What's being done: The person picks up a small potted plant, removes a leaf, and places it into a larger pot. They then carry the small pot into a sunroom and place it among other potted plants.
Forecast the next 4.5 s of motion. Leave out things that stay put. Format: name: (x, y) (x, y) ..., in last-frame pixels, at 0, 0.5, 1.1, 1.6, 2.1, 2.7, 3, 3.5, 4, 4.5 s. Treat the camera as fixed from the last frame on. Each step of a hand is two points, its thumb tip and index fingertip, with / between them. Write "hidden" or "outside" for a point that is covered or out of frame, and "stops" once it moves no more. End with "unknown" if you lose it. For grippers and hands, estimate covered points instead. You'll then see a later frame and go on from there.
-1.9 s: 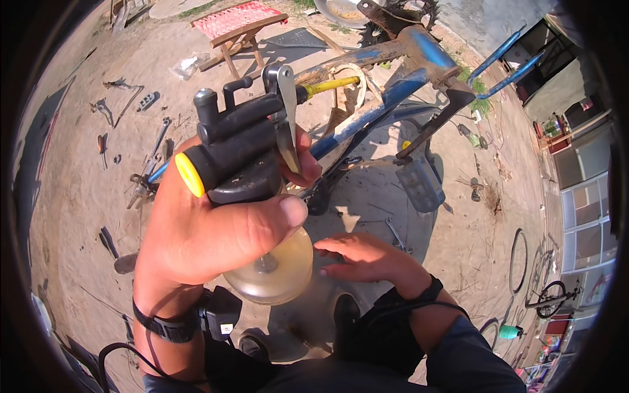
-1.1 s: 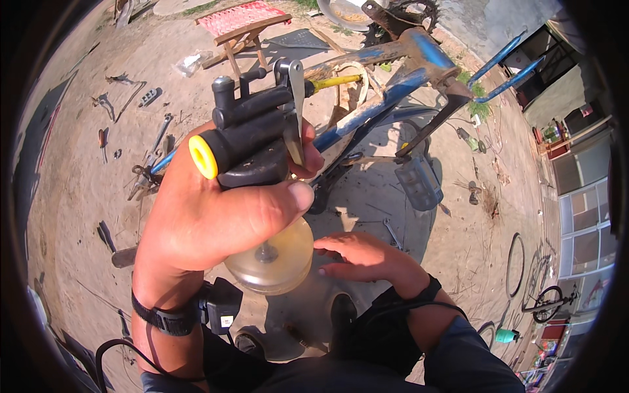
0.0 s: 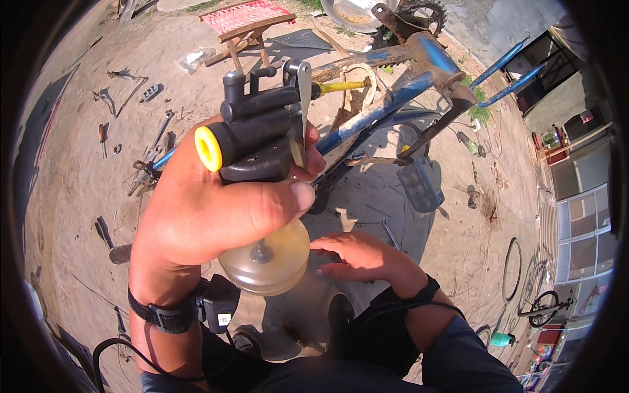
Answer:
translucent oil can with black pump and yellow nozzle: (255, 165) (259, 162) (259, 160) (260, 158) (258, 157) (250, 154) (242, 157) (249, 158) (255, 153) (249, 143)
left hand: (309, 202)/(304, 130) (310, 196)/(304, 114) (304, 194)/(304, 114) (307, 193)/(308, 119) (309, 193)/(308, 119) (299, 186)/(302, 122) (290, 188)/(296, 124) (302, 191)/(302, 125) (304, 188)/(306, 123) (302, 173)/(307, 116)

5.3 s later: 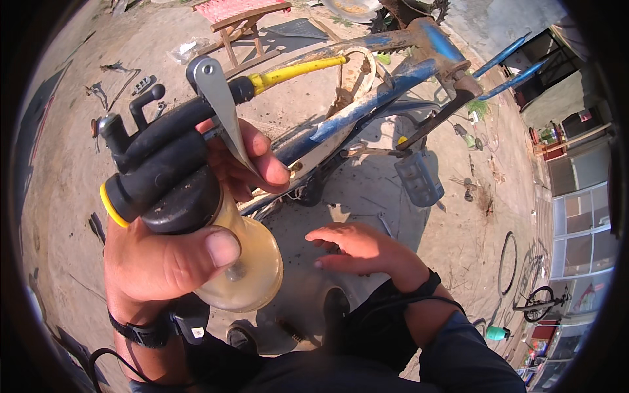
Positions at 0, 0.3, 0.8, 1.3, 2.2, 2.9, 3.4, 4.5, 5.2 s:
translucent oil can with black pump and yellow nozzle: (187, 201) (237, 288) (310, 209) (315, 190) (277, 254) (282, 220) (284, 218) (285, 218) (288, 275)
left hand: (234, 251)/(239, 135) (266, 320)/(274, 257) (303, 205)/(305, 166) (299, 178)/(316, 147) (276, 250)/(286, 216) (298, 222)/(290, 203) (296, 216)/(293, 200) (299, 217)/(292, 200) (296, 288)/(292, 258)
right hand: (320, 265)/(312, 237) (323, 262)/(316, 232) (330, 266)/(321, 238) (333, 268)/(324, 239) (331, 281)/(319, 250) (339, 285)/(328, 257) (342, 286)/(330, 257) (341, 285)/(330, 255) (350, 272)/(337, 243)

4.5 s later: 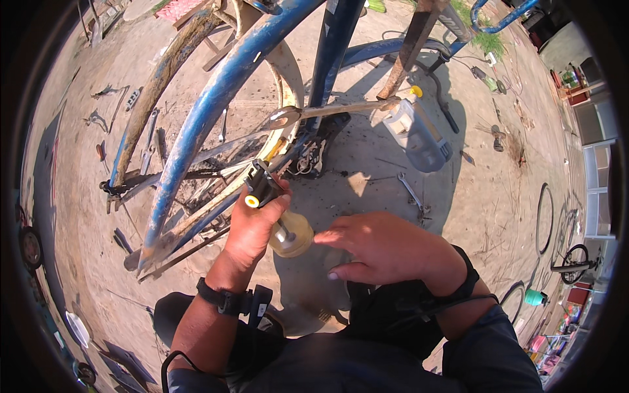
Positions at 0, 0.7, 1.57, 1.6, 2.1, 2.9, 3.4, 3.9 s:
translucent oil can with black pump and yellow nozzle: (272, 201) (281, 263) (235, 316) (235, 316) (247, 314) (247, 312) (243, 289) (258, 272)
left hand: (287, 199)/(279, 181) (296, 275)/(289, 243) (247, 318)/(249, 290) (247, 318)/(249, 291) (253, 305)/(262, 291) (256, 313)/(258, 289) (258, 298)/(252, 263) (280, 281)/(266, 257)
right hand: (336, 275)/(323, 240) (348, 257)/(331, 224) (323, 258)/(312, 226) (323, 258)/(312, 226) unknown

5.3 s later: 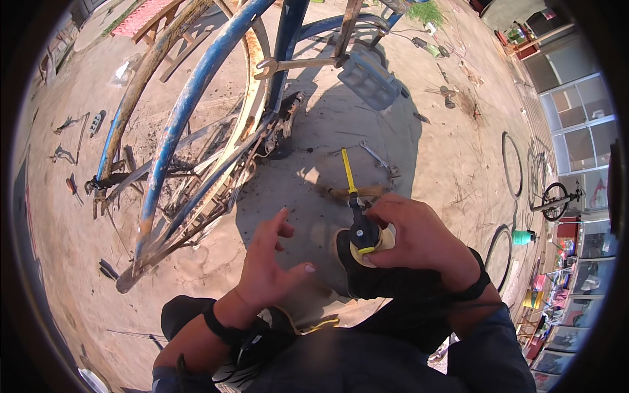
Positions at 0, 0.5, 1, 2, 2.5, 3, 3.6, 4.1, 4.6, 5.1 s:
translucent oil can with black pump and yellow nozzle: (367, 234) (499, 165) (433, 199) (410, 204) stops
left hand: (311, 268)/(285, 210) (298, 237)/(292, 210) (274, 238)/(271, 224) (267, 248)/(260, 233) (268, 242)/(267, 231) (292, 246)/(287, 250) (352, 341)/(334, 338) unknown
right hand: (372, 255)/(373, 222) (498, 176)/(500, 158) (428, 203)/(433, 199) (397, 211)/(408, 207) (423, 226)/(436, 218) (469, 194)/(476, 195) (488, 260)/(485, 243) (492, 360)/(483, 345) (510, 309)/(493, 292) (528, 234)/(508, 231)

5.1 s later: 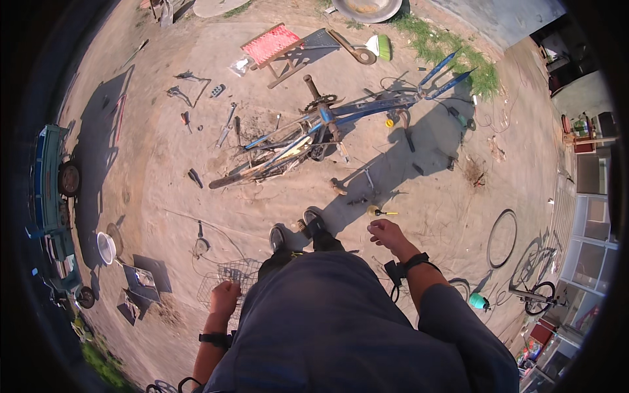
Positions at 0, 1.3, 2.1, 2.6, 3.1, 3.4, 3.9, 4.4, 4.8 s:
left hand: (237, 282)/(237, 290) (230, 276)/(230, 278) (229, 275)/(228, 277) (228, 274)/(229, 277) (237, 240)/(233, 242) (246, 217)/(243, 217) (248, 210)/(246, 209) (258, 206)/(256, 206) (252, 209)/(250, 205)
right hand: (369, 227)/(370, 226) (370, 223)/(369, 224) (369, 222)/(367, 224) (366, 222)/(366, 223) (386, 229)/(382, 233) (374, 281)/(368, 283) (352, 292)/(348, 293) (372, 298)/(367, 298) (361, 303)/(358, 303)

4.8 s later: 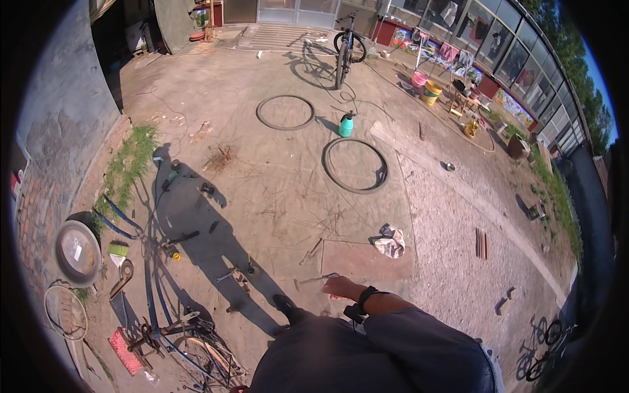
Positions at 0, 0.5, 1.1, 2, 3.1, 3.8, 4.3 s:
left hand: (248, 388)/(247, 388) (238, 383)/(237, 383) (229, 364)/(227, 364) (232, 371)/(230, 372) (231, 381)/(229, 383) (228, 346)/(227, 352) (223, 266)/(220, 272)
right hand: (321, 292)/(325, 292) (335, 307)/(333, 304) (343, 310)/(341, 307) (331, 308)/(329, 305) (336, 310)/(337, 315) (329, 284)/(331, 292) (357, 281)/(357, 283)

